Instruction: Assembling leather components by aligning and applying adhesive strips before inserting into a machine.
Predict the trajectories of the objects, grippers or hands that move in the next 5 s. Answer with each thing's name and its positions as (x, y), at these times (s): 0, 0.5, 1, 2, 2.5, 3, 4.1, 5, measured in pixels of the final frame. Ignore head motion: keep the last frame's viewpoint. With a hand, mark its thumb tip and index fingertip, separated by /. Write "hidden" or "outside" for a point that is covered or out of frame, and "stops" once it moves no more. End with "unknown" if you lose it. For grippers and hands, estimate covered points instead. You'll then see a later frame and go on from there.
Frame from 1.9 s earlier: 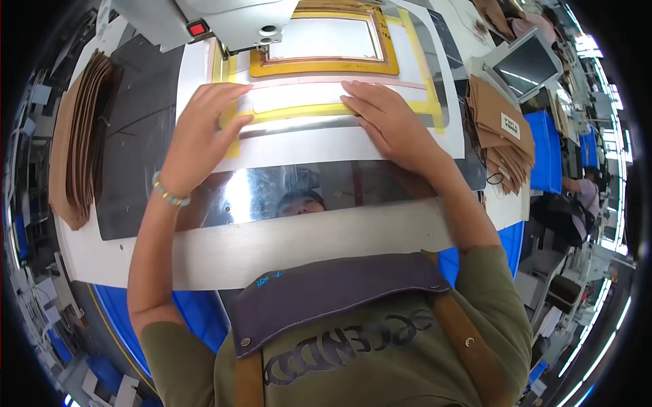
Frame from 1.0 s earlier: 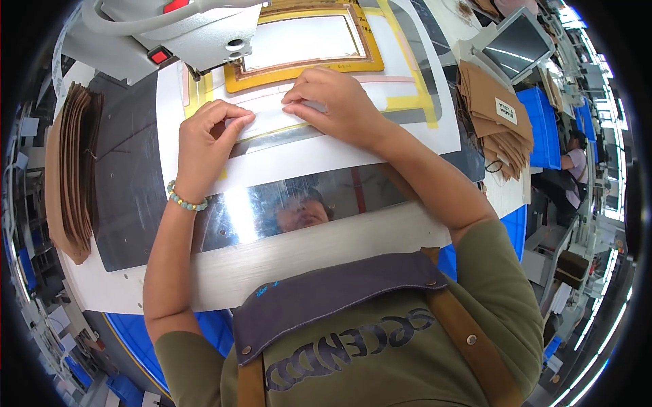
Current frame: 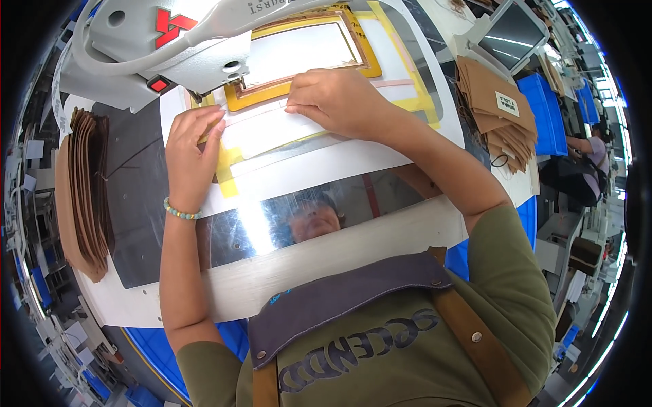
translucent white strip: hidden hidden hidden (312, 113) (364, 48) (339, 52) (295, 38) (305, 48)
bunch of translucent white strips: (291, 125) (289, 130) (293, 130) (310, 133) (317, 128) stops
left hand: (218, 124)/(221, 114) (224, 126)/(227, 114) (257, 134)/(252, 123) (259, 131)/(248, 139) (248, 142)/(234, 150) (252, 146)/(233, 111) (254, 137)/(232, 104) (250, 135)/(231, 104)
right hand: (289, 111)/(295, 103) (289, 122)/(291, 110) (290, 119)/(292, 111) (279, 114)/(285, 105) outside (270, 80)/(266, 76) (355, 58)/(351, 61) (343, 43)/(335, 48)

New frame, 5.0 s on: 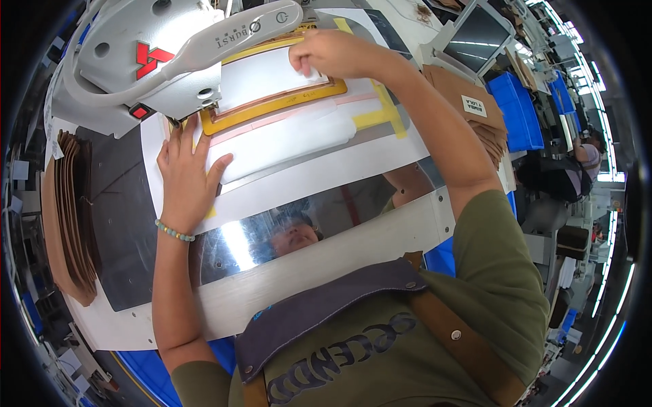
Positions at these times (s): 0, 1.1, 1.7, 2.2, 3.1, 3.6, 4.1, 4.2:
large brown panel: (52, 220) (47, 235) (46, 226) (120, 188) (245, 86) (277, 78) stops
left hand: (224, 156)/(206, 127) (56, 205)/(55, 204) (45, 202)/(46, 203) (148, 225)/(144, 202) (149, 174)/(155, 153) (187, 171)/(193, 141) (187, 168)/(183, 133) (189, 169)/(187, 134)
right hand: (309, 62)/(301, 67) (300, 107)/(276, 105) (303, 149)/(284, 141) (224, 172)/(201, 169) (320, 112)/(325, 116) (367, 103)/(365, 88) (362, 111)/(359, 87) (361, 112)/(359, 89)

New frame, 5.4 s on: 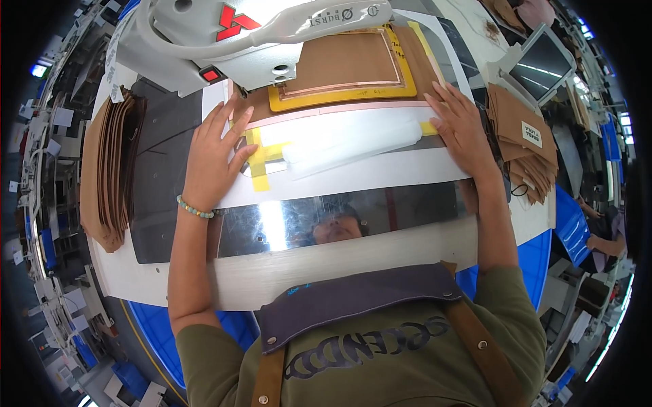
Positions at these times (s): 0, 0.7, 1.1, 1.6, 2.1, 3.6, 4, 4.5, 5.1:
large brown panel: (334, 71) (366, 73) (453, 72) stops
brown pocket piece with white label: (524, 125) (524, 125) (516, 121) (527, 80) (338, 70) (332, 71) (327, 72) (328, 71) (335, 72)
left hand: (248, 145)/(250, 114) (242, 142)/(245, 116) (230, 143)/(236, 116) (211, 125)/(216, 97) (245, 105)/(239, 96) (266, 79)/(271, 47) (278, 92)/(279, 66) (279, 91)/(280, 67) (269, 76)/(280, 60)
right hand: (434, 120)/(429, 96) (436, 121)/(434, 97) (530, 104)/(533, 91) (534, 74)/(531, 69) (339, 59)/(330, 58) (312, 98)/(285, 100) (325, 69)/(314, 66) (326, 66)/(319, 62) (308, 95)/(285, 99)

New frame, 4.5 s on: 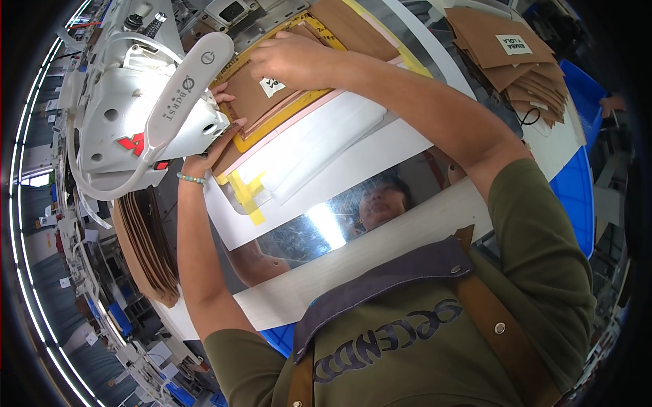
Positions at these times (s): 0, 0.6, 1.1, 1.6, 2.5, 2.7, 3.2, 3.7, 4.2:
brown pocket piece with white label: (277, 81) (283, 79) (282, 77) (280, 78) (278, 75) (275, 73) (289, 89) (299, 117) (312, 120)
left hand: (244, 122)/(233, 102) (229, 113)/(230, 95) (228, 114)/(231, 91) (230, 118)/(232, 98) (224, 117)/(221, 89) (213, 127)/(218, 102) (216, 129)/(215, 118) (205, 156)/(205, 147) (250, 174)/(251, 160)
right hand: (271, 79)/(262, 79) (266, 115)/(249, 130) (266, 116)/(250, 124) (268, 121)/(251, 127) (264, 115)/(248, 122) (264, 117)/(249, 123) (263, 106)/(247, 114) (264, 121)/(249, 129) (320, 89)/(301, 89)

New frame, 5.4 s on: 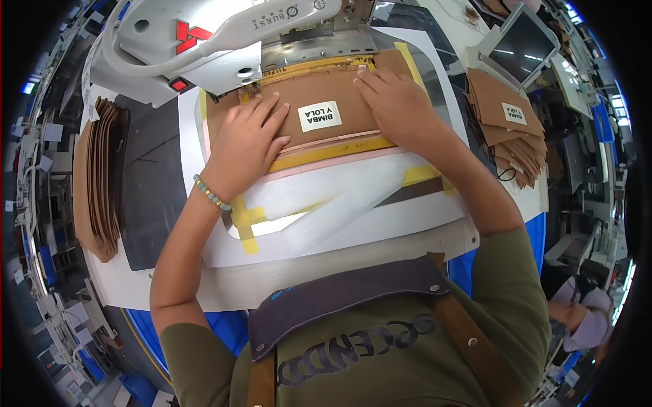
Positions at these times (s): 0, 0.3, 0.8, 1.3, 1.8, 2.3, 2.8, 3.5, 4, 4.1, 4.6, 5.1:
left hand: (281, 139)/(286, 106) (281, 138)/(282, 104) (295, 142)/(298, 109) (280, 137)/(283, 109) (266, 133)/(268, 105) (225, 143)/(232, 117) (240, 163)/(254, 135) (240, 160)/(256, 141) (241, 151)/(257, 132) (240, 148)/(257, 128) (242, 133)/(256, 112) (239, 113)/(251, 95)
right hand: (377, 104)/(360, 83) (373, 103)/(357, 83) (349, 108)/(331, 88) (318, 117)/(300, 95) (286, 121)/(277, 100) (330, 120)/(318, 101) (292, 133)/(261, 123) (299, 152)/(274, 142) (294, 165)/(273, 159) (292, 165)/(272, 158) (292, 148)/(271, 141) (287, 126)/(265, 115)

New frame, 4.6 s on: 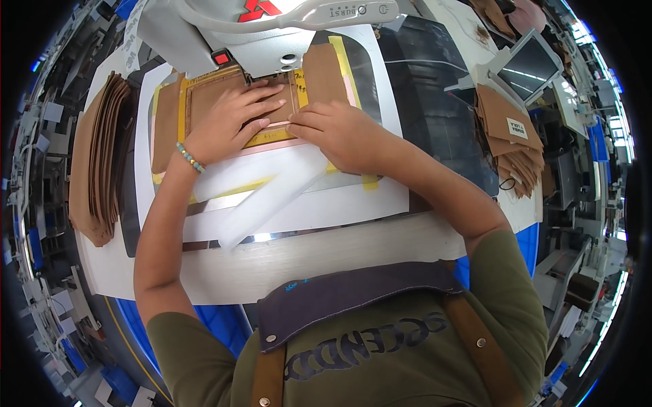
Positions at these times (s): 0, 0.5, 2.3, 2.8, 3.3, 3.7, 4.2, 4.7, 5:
bunch of translucent white strips: (272, 191) (272, 191) (272, 191) (272, 191) (272, 191) (359, 158) (355, 161) (366, 157) (357, 158)
large brown panel: (248, 106) (248, 106) (248, 106) (248, 106) (248, 106) (330, 70) (328, 71) (153, 126) (126, 294)
brown pocket piece with white label: (241, 104) (241, 104) (241, 104) (241, 104) (241, 104) (328, 67) (329, 67) (171, 111) (139, 303)
left hand: (265, 122)/(280, 103) (262, 102)/(275, 86) unknown
right hand: (315, 141)/(295, 133) (310, 120)/(290, 107) (425, 117)/(411, 105) (429, 111)/(416, 100) (422, 84)/(412, 72) (391, 120)/(381, 112) (384, 135)/(375, 127) (389, 126)/(380, 120) (389, 122)/(378, 117)

